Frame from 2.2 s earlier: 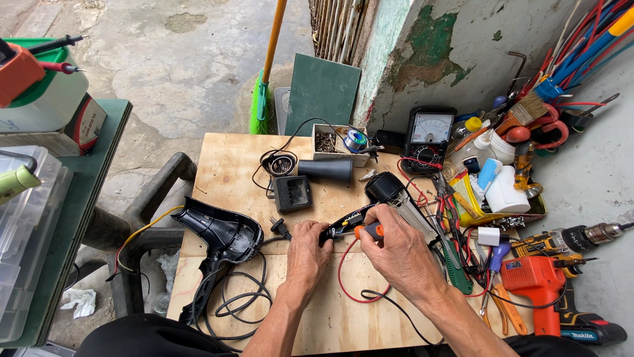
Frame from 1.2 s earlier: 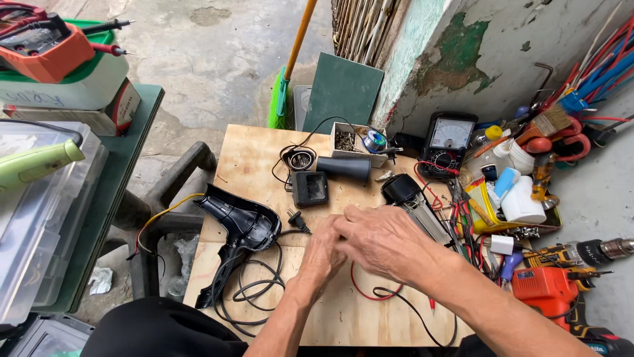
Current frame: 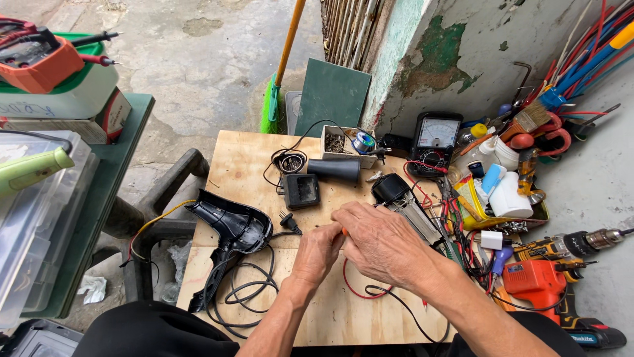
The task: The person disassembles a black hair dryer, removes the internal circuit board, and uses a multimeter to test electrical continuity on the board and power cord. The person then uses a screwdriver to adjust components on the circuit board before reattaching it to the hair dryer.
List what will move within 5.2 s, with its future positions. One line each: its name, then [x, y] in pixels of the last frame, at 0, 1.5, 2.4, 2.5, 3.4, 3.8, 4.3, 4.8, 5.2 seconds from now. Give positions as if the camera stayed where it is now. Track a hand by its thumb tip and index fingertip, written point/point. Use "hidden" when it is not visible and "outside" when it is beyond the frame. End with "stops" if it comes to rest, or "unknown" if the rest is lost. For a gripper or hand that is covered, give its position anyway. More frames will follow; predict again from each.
orange and blue screwdriver: [344, 231] [416, 269] [419, 278] stops
left hand: [342, 234]/[340, 237] [344, 234]/[342, 234] [334, 241]/[335, 228] [337, 243]/[336, 231] [344, 254]/[339, 245] [347, 257]/[347, 245] [346, 261]/[348, 246] [355, 257]/[350, 251] [356, 263]/[347, 251]
right hand: [350, 237]/[340, 224] [429, 283]/[420, 269] [365, 261]/[361, 243] [359, 260]/[355, 239] [356, 248]/[351, 240] [359, 250]/[351, 241] [359, 251]/[352, 243] [369, 248]/[363, 235] [366, 247]/[362, 237]

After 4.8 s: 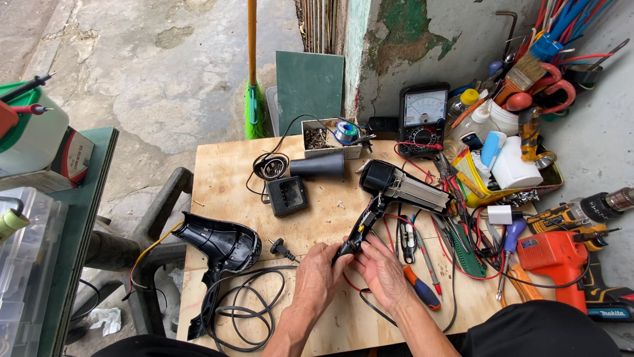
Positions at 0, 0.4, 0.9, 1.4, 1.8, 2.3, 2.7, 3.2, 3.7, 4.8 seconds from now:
left hand: [348, 256]/[344, 251] [351, 263]/[341, 251] [353, 261]/[349, 253] [360, 267]/[349, 252] [358, 265]/[348, 246] [357, 267]/[350, 248] [359, 269]/[347, 248] [355, 264]/[349, 249] [347, 256]/[350, 244] [335, 282]/[341, 283]
right hand: [362, 245]/[357, 231] [360, 244]/[356, 233] [361, 244]/[361, 240] [358, 248]/[361, 252] [371, 241]/[367, 242] [359, 248]/[358, 252] [361, 246]/[359, 254] [385, 244]/[386, 233] outside [359, 254]/[361, 244]

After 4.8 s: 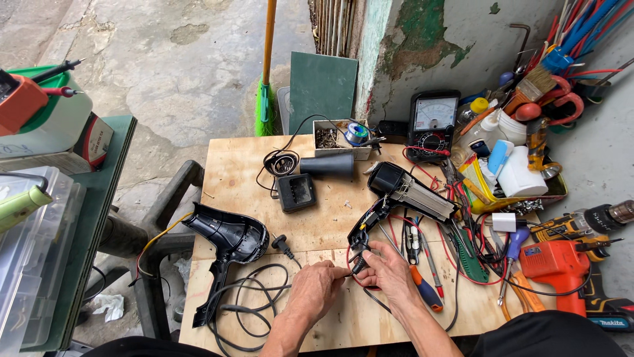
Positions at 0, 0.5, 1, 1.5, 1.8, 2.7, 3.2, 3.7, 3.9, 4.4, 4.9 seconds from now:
opened black hair dryer body: [396, 193] [396, 192] [397, 193] [396, 195] [395, 195] [399, 197] [400, 205] [390, 203] [394, 201] [405, 183] [398, 183]
small green circuit board: hidden hidden hidden hidden hidden [373, 236] [373, 246] [352, 247] [355, 251] [356, 222] [346, 219]
left hand: [339, 279]/[345, 281] [338, 248]/[343, 247] [352, 240]/[355, 240] [360, 243]/[358, 248] [365, 239]/[363, 245] [370, 247]/[381, 243] [367, 259]/[381, 259] [346, 263]/[362, 265] [350, 266]/[370, 264] [346, 233]/[367, 224] [346, 223]/[358, 219]
right hand: [365, 253]/[366, 244] [366, 252]/[362, 244] [368, 232]/[379, 218] [367, 236]/[381, 219] [370, 237]/[381, 219] [395, 224]/[378, 221] [405, 215]/[390, 213] [384, 229]/[378, 207] [390, 220]/[381, 204] [399, 193]/[401, 170] [386, 195]/[393, 170]

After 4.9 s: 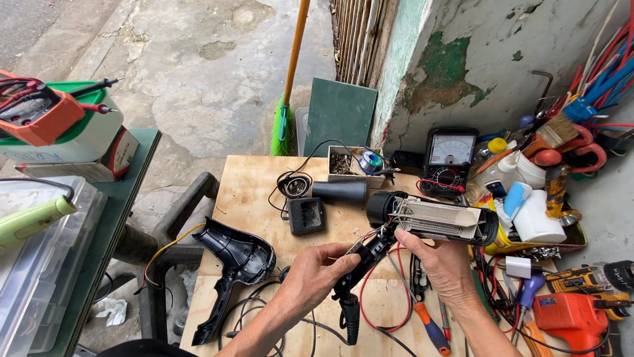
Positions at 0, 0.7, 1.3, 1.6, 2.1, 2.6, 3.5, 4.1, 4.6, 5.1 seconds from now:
opened black hair dryer body: [412, 222] [394, 238] [396, 238] [397, 238] [401, 238] [383, 231] stops
small green circuit board: [357, 252] [359, 293] [359, 293] [359, 290] [351, 275] [354, 273] [371, 280] stops
left hand: [357, 257]/[369, 253] [353, 299]/[361, 280] [353, 296]/[360, 282] [349, 292]/[361, 280] [339, 276]/[358, 259] [345, 277]/[356, 266] [373, 295]/[361, 259] [364, 291]/[365, 276] [360, 288]/[361, 275] [360, 288]/[360, 275]
right hand: [399, 231]/[408, 206] [385, 252]/[386, 246] [388, 255]/[390, 255] [389, 256]/[389, 254] [398, 251]/[395, 233] [385, 242]/[385, 236] [377, 279]/[375, 274] [374, 283]/[372, 271] stops

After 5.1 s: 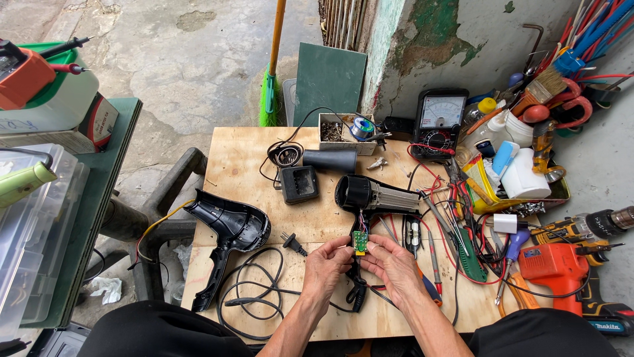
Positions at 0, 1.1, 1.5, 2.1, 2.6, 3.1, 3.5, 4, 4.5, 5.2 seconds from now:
orange and blue screwdriver: [427, 283] [427, 283] [427, 283] [427, 283] [462, 305] [496, 235] stops
black power plug with cord: [292, 243] [292, 243] [292, 243] [307, 223] [296, 225] [303, 235] [295, 225] [316, 224] [324, 226] [338, 238]
red-tipped grey multimeter probe: [435, 263] [435, 263] [435, 263] [435, 263] [435, 263] [441, 241] [517, 198] hidden hidden [381, 252]
black-tipped grey multimeter probe: [436, 213] [436, 213] [436, 213] [436, 213] [436, 213] [436, 213] [436, 213] [436, 215] [473, 202] [388, 266]
left hand: [352, 249]/[351, 238] [342, 251]/[345, 238] [291, 240]/[280, 228] [317, 220]/[304, 214] [305, 221]/[293, 217] [292, 221]/[295, 222] [304, 216]/[299, 215] [310, 212]/[319, 213] [327, 213]/[329, 215] [340, 231]/[341, 231]
right hand: [368, 245]/[365, 238] [370, 243]/[368, 237] [394, 234]/[388, 231] [430, 251]/[430, 236] [439, 264]/[440, 259] [435, 260]/[440, 261] [497, 221]/[491, 202] [447, 211]/[456, 212] [466, 216]/[478, 209] [375, 266]/[369, 248]

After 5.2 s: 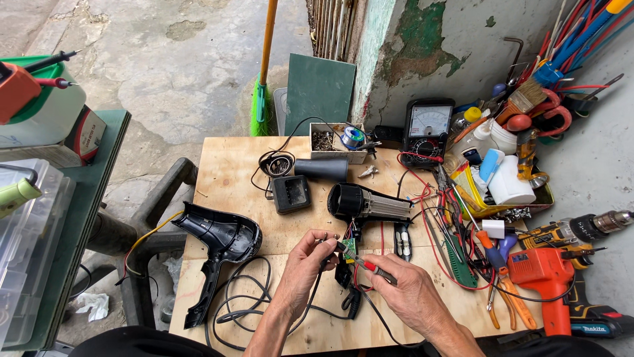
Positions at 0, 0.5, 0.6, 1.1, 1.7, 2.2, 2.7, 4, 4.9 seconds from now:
black power plug with cord: [332, 249] [325, 276] [324, 276] [331, 276] [338, 293] [353, 289] stops
red-tipped grey multimeter probe: [374, 270] [379, 286] [374, 284] [380, 283] [442, 267] [432, 250] [401, 250] [402, 251] [385, 259]
black-tipped grey multimeter probe: [381, 276] [356, 283] [354, 280] [359, 280] [384, 298] [394, 287] [380, 284] [380, 283] [375, 282]
left hand: [334, 242]/[334, 242] [332, 263]/[330, 269] [330, 261]/[328, 268] [335, 262]/[334, 271] [344, 280]/[343, 291] [359, 275]/[355, 282] stops
right hand: [368, 276]/[362, 258] [364, 290]/[364, 293] [362, 288]/[361, 291] [367, 288]/[364, 288] [434, 238]/[427, 222] [400, 238]/[393, 232] [384, 249]/[379, 248] [385, 248]/[381, 250] [370, 255]/[366, 254]

